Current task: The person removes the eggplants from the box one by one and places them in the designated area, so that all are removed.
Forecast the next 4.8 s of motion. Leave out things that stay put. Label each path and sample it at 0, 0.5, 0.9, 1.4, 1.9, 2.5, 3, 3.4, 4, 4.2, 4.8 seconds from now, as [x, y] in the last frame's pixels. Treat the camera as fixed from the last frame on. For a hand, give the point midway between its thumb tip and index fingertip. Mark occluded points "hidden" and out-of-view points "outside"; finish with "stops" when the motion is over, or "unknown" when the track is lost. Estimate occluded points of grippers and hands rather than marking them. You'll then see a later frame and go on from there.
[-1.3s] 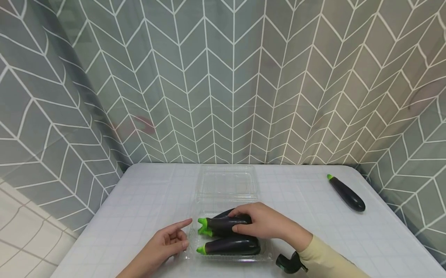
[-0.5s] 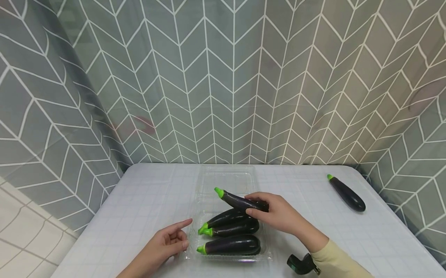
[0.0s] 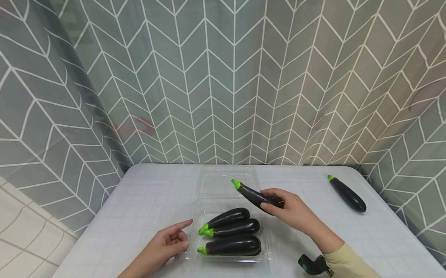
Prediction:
dark purple eggplant: [257, 198] [277, 195] [290, 194] [301, 191] [311, 189] [318, 190] [320, 193] stops
right hand: [261, 201] [281, 197] [293, 194] [305, 192] [316, 191] [323, 191] [325, 195] stops

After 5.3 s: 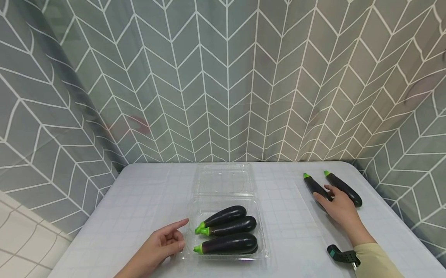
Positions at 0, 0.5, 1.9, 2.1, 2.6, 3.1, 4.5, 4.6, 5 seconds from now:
right hand: [322, 192] [321, 190] [303, 182] [298, 184] [282, 192] [256, 200] [226, 242] [226, 245] [226, 248]

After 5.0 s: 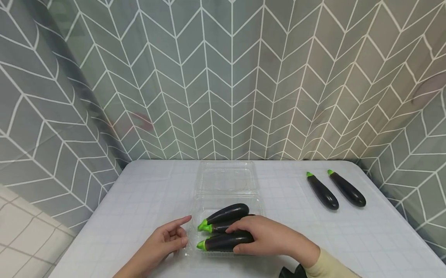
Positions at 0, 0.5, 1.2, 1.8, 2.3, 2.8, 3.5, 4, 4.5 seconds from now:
dark purple eggplant: [230, 242] [231, 243] [239, 211] [256, 200] [272, 196] [281, 191] [290, 186] [293, 186] [293, 188]
right hand: [229, 245] [229, 245] [240, 216] [257, 202] [273, 196] [282, 192] [291, 186] stops

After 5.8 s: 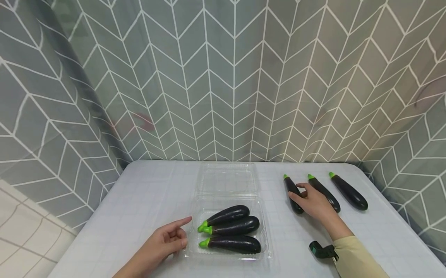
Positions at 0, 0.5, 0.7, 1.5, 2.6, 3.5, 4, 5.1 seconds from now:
right hand: [294, 190] [294, 191] [295, 191] [296, 180] [271, 190] [239, 203] [229, 210] [222, 219]

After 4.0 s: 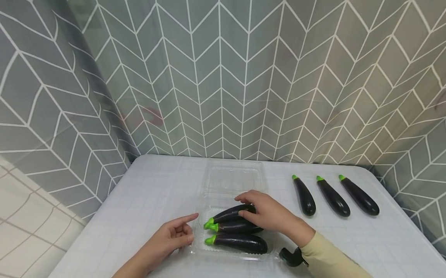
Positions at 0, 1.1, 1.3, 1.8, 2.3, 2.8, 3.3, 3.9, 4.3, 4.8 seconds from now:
dark purple eggplant: [232, 214] [228, 217] [228, 216] [236, 202] [246, 197] [262, 195] [277, 200] [296, 205] [309, 209] [323, 213]
right hand: [236, 209] [229, 217] [230, 216] [238, 206] [249, 201] [263, 200] [277, 202] [298, 207] [310, 211] [326, 216]

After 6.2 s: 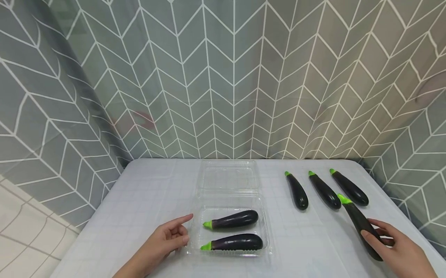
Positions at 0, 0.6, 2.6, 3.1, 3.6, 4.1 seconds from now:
dark purple eggplant: [361, 225] [372, 228] hidden hidden [394, 242] [392, 244]
right hand: [368, 228] [381, 234] unknown

